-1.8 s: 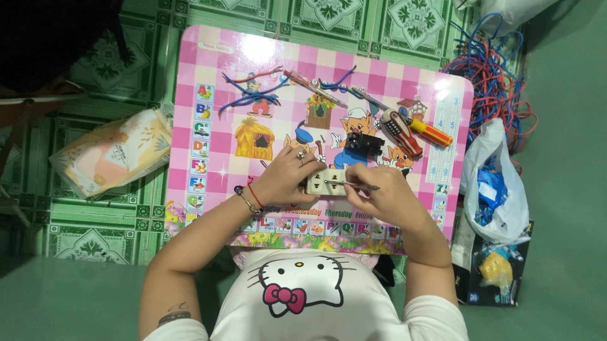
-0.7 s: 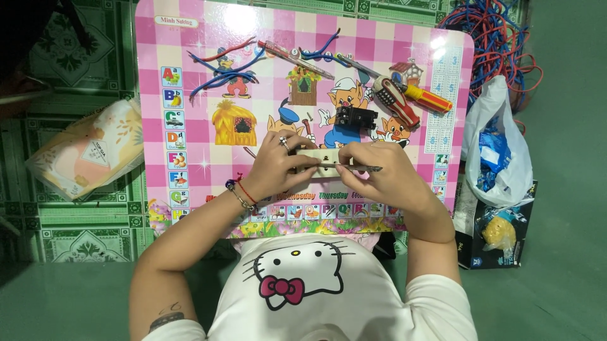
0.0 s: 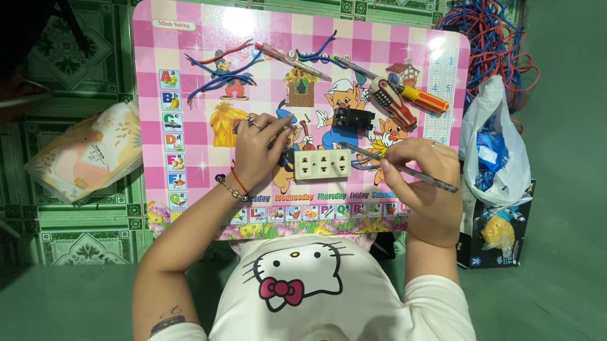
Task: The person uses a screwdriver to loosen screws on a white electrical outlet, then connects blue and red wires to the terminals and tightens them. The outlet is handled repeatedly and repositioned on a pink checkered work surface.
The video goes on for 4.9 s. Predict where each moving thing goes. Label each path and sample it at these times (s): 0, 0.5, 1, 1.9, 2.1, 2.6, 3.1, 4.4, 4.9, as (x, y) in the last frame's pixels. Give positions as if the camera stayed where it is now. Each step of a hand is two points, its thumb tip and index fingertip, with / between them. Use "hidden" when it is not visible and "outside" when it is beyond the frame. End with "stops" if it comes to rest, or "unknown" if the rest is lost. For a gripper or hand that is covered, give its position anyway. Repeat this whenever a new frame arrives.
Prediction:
cream outlet cover: (322, 164) (324, 163) (317, 160) (297, 140) (259, 112) (267, 109) (309, 165) (310, 158) (311, 157)
thin metal screwdriver: (402, 168) (369, 156) (346, 157) (374, 144) (388, 131) (424, 126) stops
left hand: (290, 130)/(293, 122) (319, 180)/(323, 142) (311, 176)/(317, 146) (294, 156)/(279, 122) (241, 115)/(243, 100) (254, 115)/(253, 105) (298, 181)/(289, 170) (309, 173)/(306, 148) (305, 173)/(304, 146)
right hand: (375, 162)/(386, 162) (351, 165)/(353, 142) (336, 175)/(337, 143) (339, 169)/(345, 127) (375, 134)/(360, 131) (454, 100)/(444, 99) (452, 102)/(443, 99) stops

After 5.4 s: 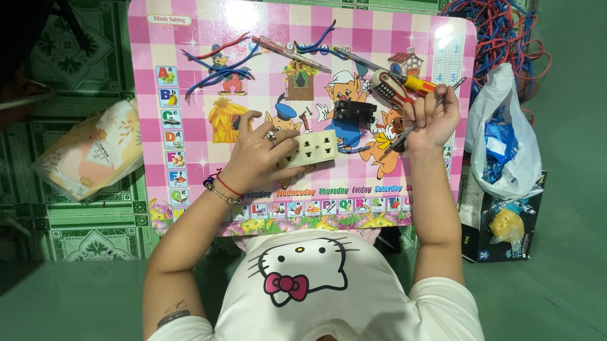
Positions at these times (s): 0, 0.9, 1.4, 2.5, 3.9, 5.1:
cream outlet cover: (307, 149) (305, 150) (310, 149) (350, 147) (350, 147) (354, 137)
thin metal screwdriver: (424, 117) (423, 117) (404, 123) (421, 118) (435, 101) (436, 97)
left hand: (307, 163)/(296, 146) (300, 165)/(300, 138) (306, 164)/(309, 138) (305, 124)/(307, 113) (301, 130)/(302, 121) (333, 135)/(335, 133)
right hand: (454, 91)/(443, 91) (454, 89)/(443, 89) (446, 104)/(430, 104) (471, 96)/(453, 96) (492, 74)/(473, 75) (484, 73)/(466, 73)

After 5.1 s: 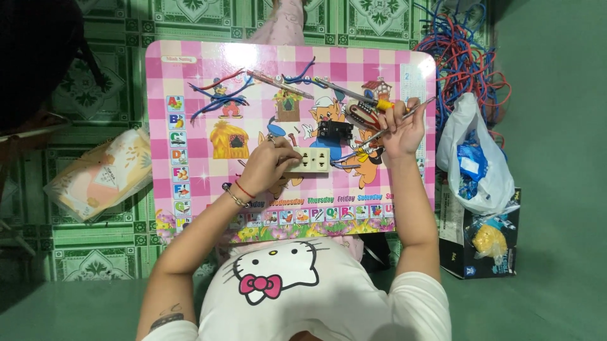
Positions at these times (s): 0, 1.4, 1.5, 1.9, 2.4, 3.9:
cream outlet cover: (304, 160) (296, 168) (295, 166) (296, 166) (296, 167) (287, 170)
thin metal screwdriver: (391, 127) (381, 134) (381, 134) (382, 134) (381, 135) (351, 158)
left hand: (297, 162)/(299, 160) (295, 180)/(289, 167) (294, 179)/(289, 167) stops
right hand: (429, 105)/(413, 105) (421, 110)/(403, 112) (423, 111)/(405, 112) (419, 113)/(401, 114) (417, 112)/(398, 114) (341, 159)/(334, 145)

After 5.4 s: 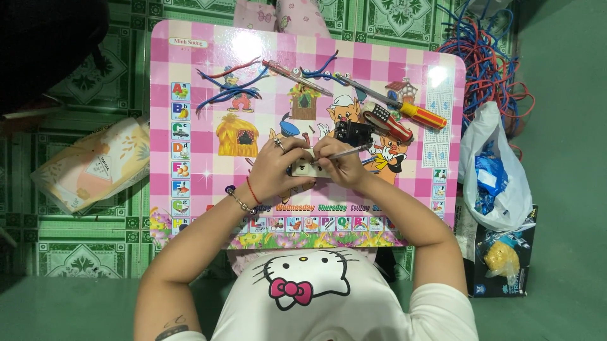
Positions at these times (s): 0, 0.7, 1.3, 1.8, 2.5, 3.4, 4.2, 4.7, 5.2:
thin metal screwdriver: (341, 153) (332, 158) hidden hidden hidden hidden (327, 157) (329, 161) (378, 134)
left hand: (313, 180)/(309, 161) (312, 168)/(314, 137) (331, 159)/(352, 143) (335, 162)/(364, 132) (328, 151)/(361, 133) (336, 159)/(351, 153) (335, 140)/(351, 129) (307, 132)/(307, 129) (327, 141)/(327, 139)
right hand: (319, 159)/(321, 161) (310, 164)/(317, 164) (316, 164)/(314, 156) (312, 156)/(322, 164) (318, 155)/(330, 167) (307, 158)/(307, 161) (315, 155)/(315, 160) (309, 165)/(317, 163) (366, 138)/(359, 136)

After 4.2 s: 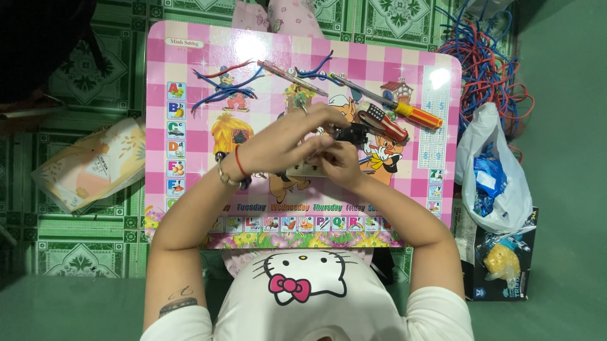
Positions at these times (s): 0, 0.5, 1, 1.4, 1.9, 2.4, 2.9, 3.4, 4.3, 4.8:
cream outlet cover: (307, 166) (307, 166) (307, 166) (319, 164) (321, 165) (320, 164) (319, 164) (314, 164) hidden hidden
thin metal screwdriver: (324, 154) (327, 159) (374, 132) (379, 125) (372, 132) (356, 141) (350, 143) (342, 143) hidden hidden
left hand: (330, 134)/(347, 123) (306, 131)/(305, 129) (325, 139)/(324, 137) (326, 157)/(331, 157) (325, 162)/(327, 160) (320, 163)/(321, 158) (315, 161)/(320, 155) (333, 159)/(345, 127) (336, 146)/(359, 129) (335, 149)/(357, 131)
right hand: (313, 153)/(313, 158) (307, 162)/(315, 161) (363, 135)/(357, 133) (363, 130)/(357, 132) (358, 137)/(351, 139) (347, 147)/(340, 147) (340, 149)/(336, 150) (327, 150)/(331, 152) (340, 142)/(348, 130) (345, 145)/(345, 129)

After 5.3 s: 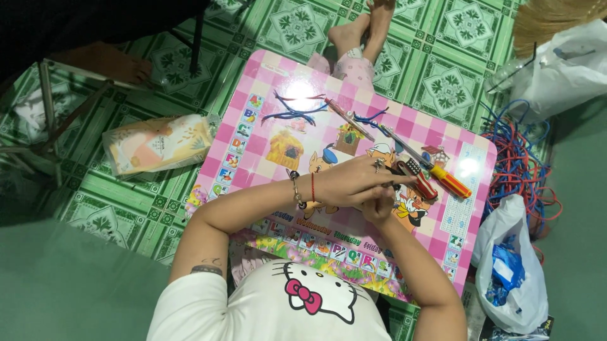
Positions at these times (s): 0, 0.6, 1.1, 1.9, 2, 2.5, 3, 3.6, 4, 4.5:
left hand: (388, 193)/(409, 178) (382, 183)/(396, 172) (384, 184)/(412, 156) (388, 191)/(419, 172) (385, 188)/(416, 174) (386, 187)/(416, 166) (381, 179)/(411, 155) (384, 184)/(411, 174) stops
right hand: (371, 191)/(368, 183) (373, 190)/(365, 184) (372, 192)/(362, 185) (369, 198)/(364, 196) (369, 197)/(364, 197) (365, 194)/(360, 191) (367, 184)/(366, 193) (372, 190)/(358, 189) (358, 189)/(355, 191) (364, 187)/(356, 189)

